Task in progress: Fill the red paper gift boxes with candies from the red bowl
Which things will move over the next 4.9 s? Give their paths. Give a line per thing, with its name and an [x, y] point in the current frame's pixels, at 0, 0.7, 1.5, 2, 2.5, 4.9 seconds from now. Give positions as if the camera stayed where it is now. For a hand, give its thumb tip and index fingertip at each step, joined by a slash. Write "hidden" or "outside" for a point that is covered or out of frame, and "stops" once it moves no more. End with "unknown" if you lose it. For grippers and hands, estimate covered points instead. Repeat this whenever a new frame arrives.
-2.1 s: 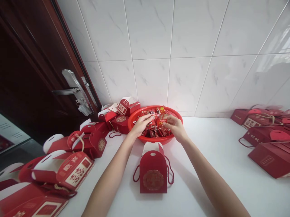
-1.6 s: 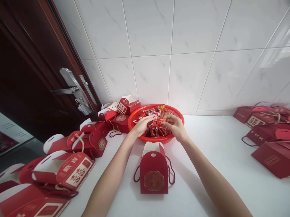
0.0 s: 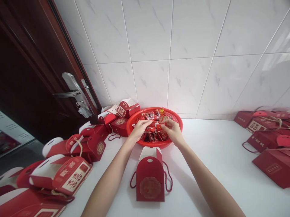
small red and white wrapped candy: [157, 124] [156, 125] [155, 129] [151, 123] hidden hidden
left hand: [155, 121]/[154, 123] [153, 122]/[153, 121] [152, 129]/[155, 130] [148, 125]/[151, 122] unknown
right hand: [159, 123]/[161, 124] [161, 122]/[163, 124] [155, 129]/[156, 126] [160, 124]/[163, 124] [165, 120]/[169, 122] [289, 192]/outside

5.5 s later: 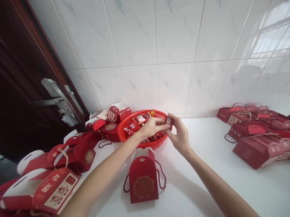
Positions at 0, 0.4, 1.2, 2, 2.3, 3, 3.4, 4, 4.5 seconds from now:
dark red candy bar with white patterned ends: [169, 121] [163, 121] [159, 121] [158, 122] [155, 123] [158, 124] [160, 124] [179, 113] [190, 114]
left hand: [171, 126]/[170, 129] [163, 128]/[162, 129] [155, 121]/[154, 128] [154, 123]/[151, 131] [155, 125]/[155, 126] [156, 127]/[156, 131] [154, 127]/[156, 118] [144, 124]/[144, 123] [147, 131]/[146, 131]
right hand: [165, 128]/[168, 116] [162, 120]/[161, 122] [161, 120]/[157, 122] [159, 124]/[156, 124] [156, 126]/[154, 125] [156, 126]/[155, 126] [158, 125]/[158, 125] [179, 114]/[180, 113] [190, 115]/[190, 111]

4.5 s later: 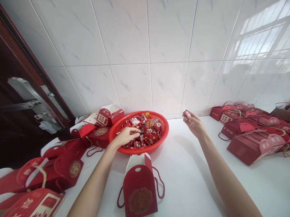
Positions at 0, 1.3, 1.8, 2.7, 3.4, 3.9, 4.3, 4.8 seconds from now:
dark red candy bar with white patterned ends: [187, 115] [190, 150] [189, 151] [177, 151] [174, 154] [173, 153] [172, 153] [170, 154]
left hand: [142, 135]/[142, 134] [139, 139]/[139, 137] [140, 142]/[141, 136] [134, 123]/[133, 131] [141, 142]/[141, 138] [138, 129]/[137, 127] [139, 128]/[136, 127] [140, 124]/[139, 123]
right hand: [186, 116]/[186, 112] [190, 153]/[186, 147] [192, 154]/[186, 144] [178, 151]/[175, 148] [174, 154]/[172, 152] [173, 153]/[172, 152] [172, 153]/[171, 152] [147, 141]/[145, 129]

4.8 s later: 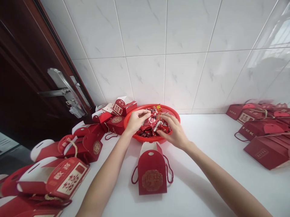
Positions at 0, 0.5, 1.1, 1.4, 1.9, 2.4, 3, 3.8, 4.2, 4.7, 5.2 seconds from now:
bunch of red and white candy packets: [152, 121] [156, 118] [157, 114] [162, 113] [162, 112] [161, 113] [161, 113] [161, 112] [164, 112] [162, 111] [161, 112]
left hand: [154, 114]/[152, 113] [157, 116]/[157, 115] [150, 111]/[150, 114] [144, 120]/[142, 120] [146, 137]/[148, 129] [146, 131]/[148, 129] [148, 118]/[150, 117] [156, 109]/[155, 106] [144, 124]/[143, 123] [148, 114]/[145, 113] [155, 111]/[155, 109]
right hand: [159, 130]/[158, 119] [157, 112]/[155, 117] [158, 113]/[156, 116] [162, 110]/[162, 113] [161, 113]/[162, 113] [160, 114]/[162, 113] [160, 114]/[161, 113] [160, 113]/[161, 111] [161, 111]/[162, 111] [160, 112]/[160, 112] [159, 112]/[159, 111]

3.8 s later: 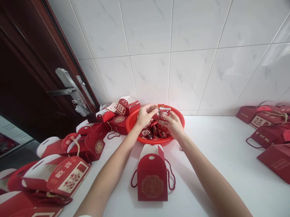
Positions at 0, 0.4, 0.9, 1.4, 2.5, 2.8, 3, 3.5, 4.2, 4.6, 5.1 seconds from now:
bunch of red and white candy packets: [164, 113] [167, 113] [165, 112] [164, 113] [164, 113] [164, 113] [164, 113] [164, 113] [171, 112] [176, 112] [176, 112]
left hand: [159, 110]/[158, 106] [147, 124]/[145, 124] [150, 115]/[148, 114] [157, 111]/[158, 110] [146, 122]/[147, 120] [145, 119]/[147, 114] [141, 122]/[142, 123] [150, 116]/[152, 118] [157, 109]/[160, 110] [151, 129]/[151, 129] [157, 124]/[159, 124]
right hand: [162, 114]/[163, 112] [164, 111]/[165, 112] [162, 113]/[163, 113] [162, 113]/[161, 112] [162, 113]/[161, 112] [162, 113]/[161, 112] [162, 113]/[162, 113] [162, 113]/[161, 112] [167, 110]/[168, 111] [174, 111]/[174, 112] [175, 113]/[175, 113]

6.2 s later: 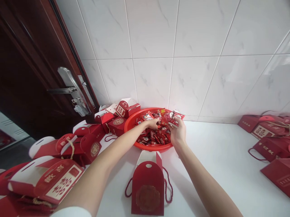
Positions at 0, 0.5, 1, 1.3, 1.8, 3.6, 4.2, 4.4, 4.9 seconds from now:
left hand: [156, 129]/[160, 127] [154, 117]/[158, 116] [153, 113]/[157, 112] [156, 124]/[157, 124] [154, 119]/[158, 120] unknown

